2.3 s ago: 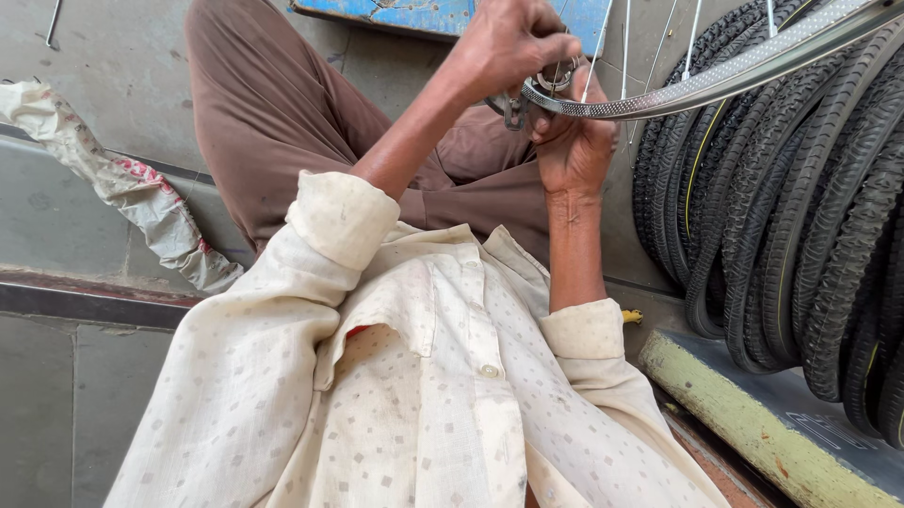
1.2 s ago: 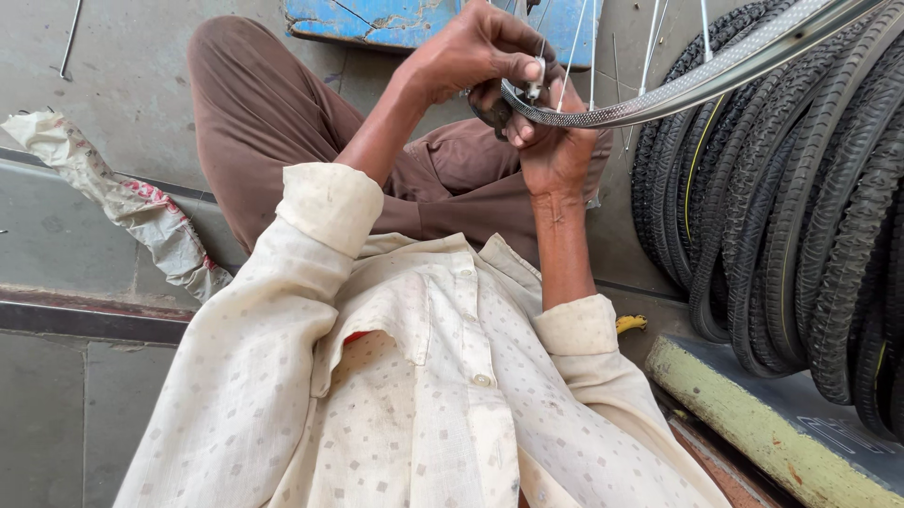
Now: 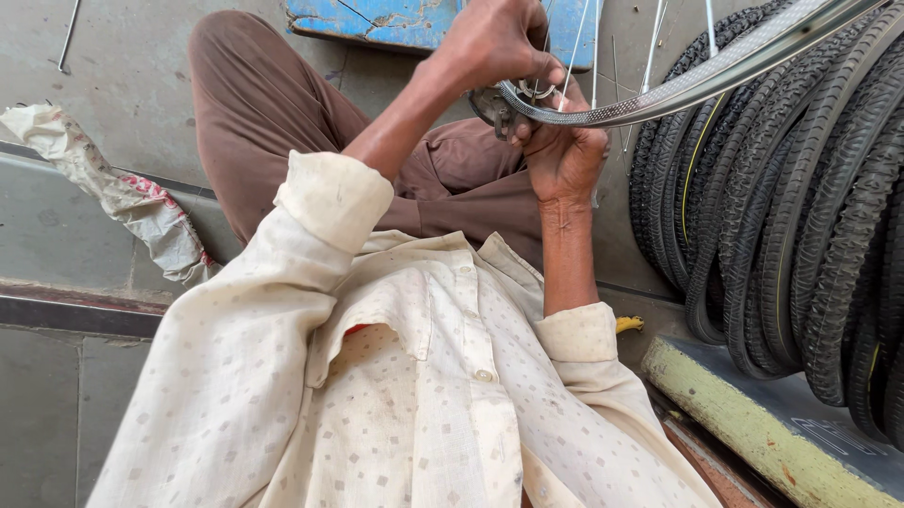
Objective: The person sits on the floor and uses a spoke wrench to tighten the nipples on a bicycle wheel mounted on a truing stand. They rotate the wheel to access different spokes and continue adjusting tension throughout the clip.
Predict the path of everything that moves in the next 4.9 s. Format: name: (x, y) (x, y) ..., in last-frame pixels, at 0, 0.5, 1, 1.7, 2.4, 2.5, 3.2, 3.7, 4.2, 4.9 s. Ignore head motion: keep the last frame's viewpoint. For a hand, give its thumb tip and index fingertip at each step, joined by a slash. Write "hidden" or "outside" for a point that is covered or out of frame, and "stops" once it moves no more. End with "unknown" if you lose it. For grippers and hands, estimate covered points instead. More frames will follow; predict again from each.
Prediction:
spoked bicycle wheel: (678, 85) (672, 90) (680, 85) (666, 94) (664, 95) (666, 97) (661, 102) (664, 99) (659, 101) (665, 96)
left hand: (552, 72)/(534, 56) (536, 75)/(544, 60) (533, 74)/(543, 69) (530, 85)/(535, 71) (544, 64)/(529, 61) (544, 79)/(546, 66) (540, 77)/(506, 65) (529, 90)/(546, 72) (540, 80)/(517, 53) (539, 98)/(561, 77)
right hand: (566, 96)/(550, 64) (563, 83)/(537, 77) (550, 68)/(530, 70) (548, 89)/(529, 73) (550, 71)/(526, 79) (549, 79)/(524, 80) (554, 102)/(535, 77) (567, 99)/(540, 101) (544, 97)/(530, 77) (569, 103)/(550, 81)

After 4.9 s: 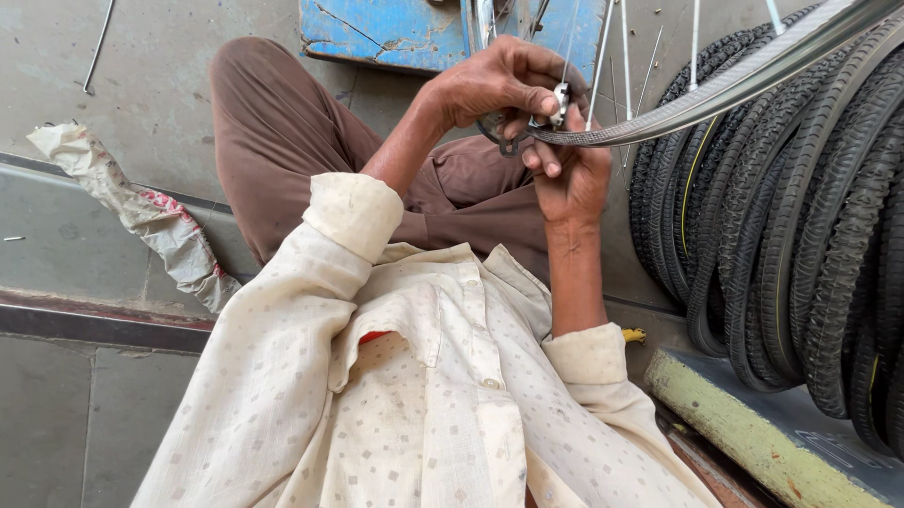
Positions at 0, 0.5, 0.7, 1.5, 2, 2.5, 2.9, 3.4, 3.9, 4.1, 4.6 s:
spoked bicycle wheel: (678, 107) (660, 113) (660, 109) (667, 106) (667, 114) (660, 110) (669, 109) (693, 104) (682, 117) (672, 120) (664, 124)
round metal spoke wrench: (559, 104) (536, 101) (530, 97) (533, 98) (527, 96) (529, 98) (535, 101) (608, 103) (523, 95) (523, 96) (523, 108)
left hand: (553, 108)/(575, 88) (542, 93)/(513, 70) (539, 89)/(516, 62) (529, 96)/(547, 81) (544, 93)/(522, 67) (542, 76)/(527, 49) (538, 101)/(556, 84) (583, 104)/(626, 77) (530, 114)/(537, 77) (521, 114)/(529, 79) (538, 93)/(506, 79)
right hand: (582, 114)/(564, 92) (563, 117)/(560, 95) (552, 105)/(547, 85) (558, 89)/(532, 93) (547, 111)/(529, 95) (546, 95)/(530, 87) (561, 100)/(539, 88) (617, 157)/(601, 128) (565, 135)/(565, 108) (561, 122)/(558, 98) (537, 115)/(528, 95)

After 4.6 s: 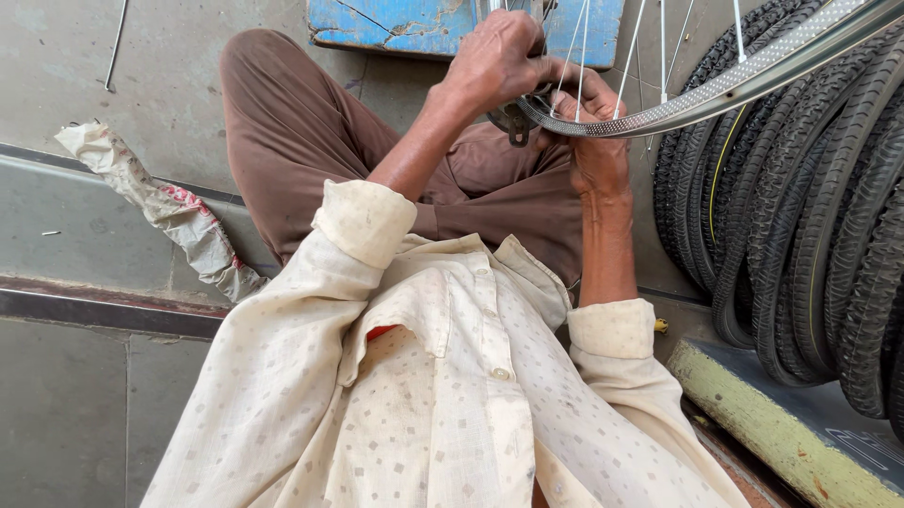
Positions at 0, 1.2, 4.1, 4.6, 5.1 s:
round metal spoke wrench: (542, 87) (556, 75) (554, 87) stops
left hand: (558, 71)/(525, 58) (601, 11)/outside unknown
right hand: (556, 95)/(548, 74) (562, 56)/(564, 44) (548, 61)/(562, 41) (552, 69)/(559, 56) (539, 62)/(562, 35)

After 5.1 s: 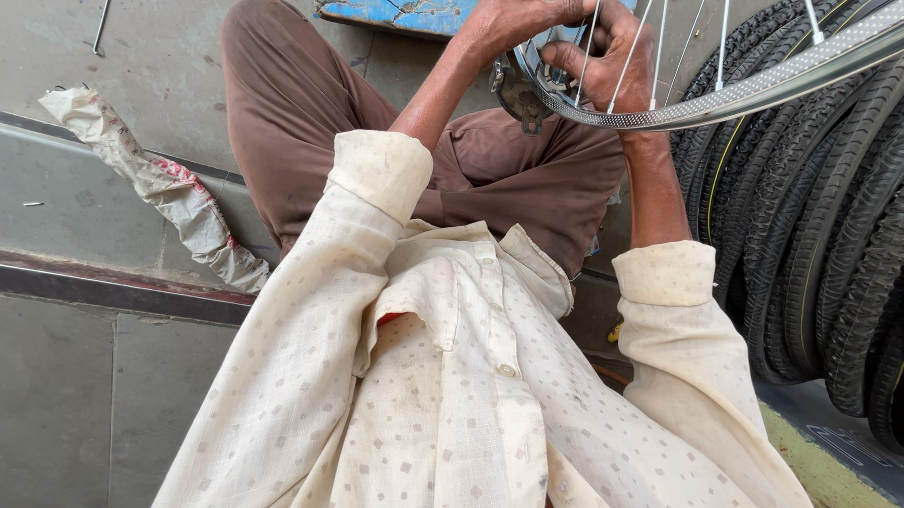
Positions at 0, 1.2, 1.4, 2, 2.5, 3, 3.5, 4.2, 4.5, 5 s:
spoked bicycle wheel: (706, 104) outside (674, 30) (702, 104) (700, 107) (707, 114) (710, 103) (720, 100) (723, 98) (731, 99)
round metal spoke wrench: (557, 71) (538, 61) (548, 65) (551, 71) (556, 73) (609, 83) (566, 59) (575, 83) stops
left hand: (610, 1)/outside (565, 8)/outside (571, 4)/outside (585, 12)/outside (591, 11)/(568, 0) (598, 42)/(569, 4) (571, 3)/(570, 23) (575, 64)/(576, 70) (601, 45)/(586, 48) (599, 67)/(582, 49)
right hand: (547, 48)/(571, 21) (527, 48)/(537, 9) (569, 62)/(564, 42) (569, 85)/(548, 39) (542, 77)/(550, 29) (610, 79)/(617, 69) (577, 59)/(587, 48) (591, 75)/(568, 74) (597, 95)/(582, 71) (597, 96)/(579, 86)

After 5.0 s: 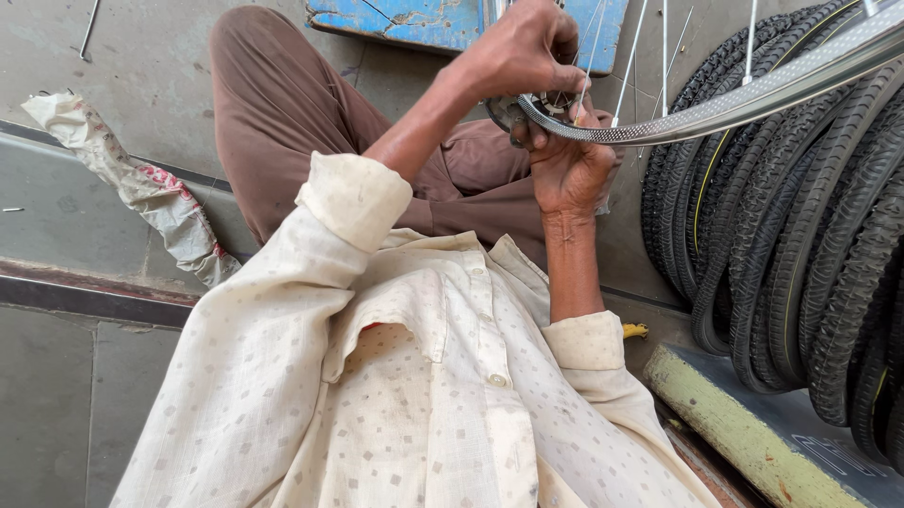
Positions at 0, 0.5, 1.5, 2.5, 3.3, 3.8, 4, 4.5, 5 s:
spoked bicycle wheel: (706, 113) (711, 109) (690, 112) (697, 106) (626, 38) outside outside outside outside
round metal spoke wrench: (561, 100) (558, 97) (544, 75) (551, 85) (549, 87) (548, 77) (551, 78) (550, 74) (545, 84)
left hand: (583, 82)/(567, 65) (577, 88)/(563, 74) (602, 7)/(605, 4) (632, 21)/(599, 2) (521, 121)/(526, 43) (529, 120)/(527, 37) (531, 117)/(530, 35) (535, 116)/(534, 35) (538, 112)/(531, 33)
right hand: (581, 108)/(564, 99) (581, 105)/(562, 80) (563, 68)/(556, 55) (550, 63)/(555, 68) (558, 89)/(554, 46) (564, 52)/(544, 63) (580, 77)/(569, 71) (571, 51)/(558, 45) (552, 46)/(552, 28)

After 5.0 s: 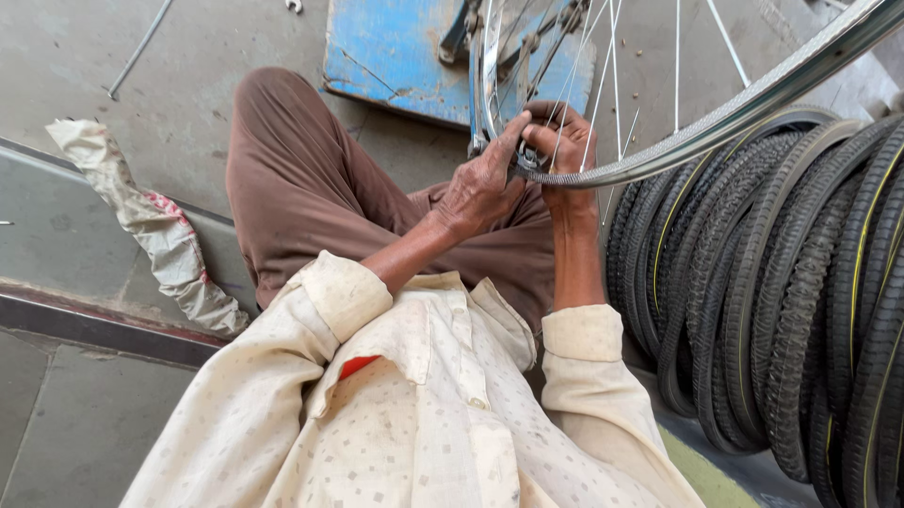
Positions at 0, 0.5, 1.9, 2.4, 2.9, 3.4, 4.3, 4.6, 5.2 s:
spoked bicycle wheel: (643, 87) (630, 109) (609, 109) (602, 88) (646, 37) outside outside outside outside
round metal spoke wrench: (528, 154) (526, 153) (523, 154) (672, 146) hidden hidden hidden hidden hidden
left hand: (521, 177)/(518, 112) (517, 178)/(514, 113) (517, 179)/(523, 117) (586, 169)/(600, 141) (717, 53)/(751, 23) (721, 52)/(723, 31) (718, 41)/(743, 16) (704, 41)/(719, 24) (694, 43)/(720, 21)
right hand: (535, 124)/(535, 111) (531, 131)/(537, 114) (533, 136)/(536, 128) (704, 137)/(684, 126) (704, 97)/(772, 58) (732, 73)/(777, 49) (732, 62)/(776, 38) (717, 69)/(758, 41) (705, 70)/(730, 59)

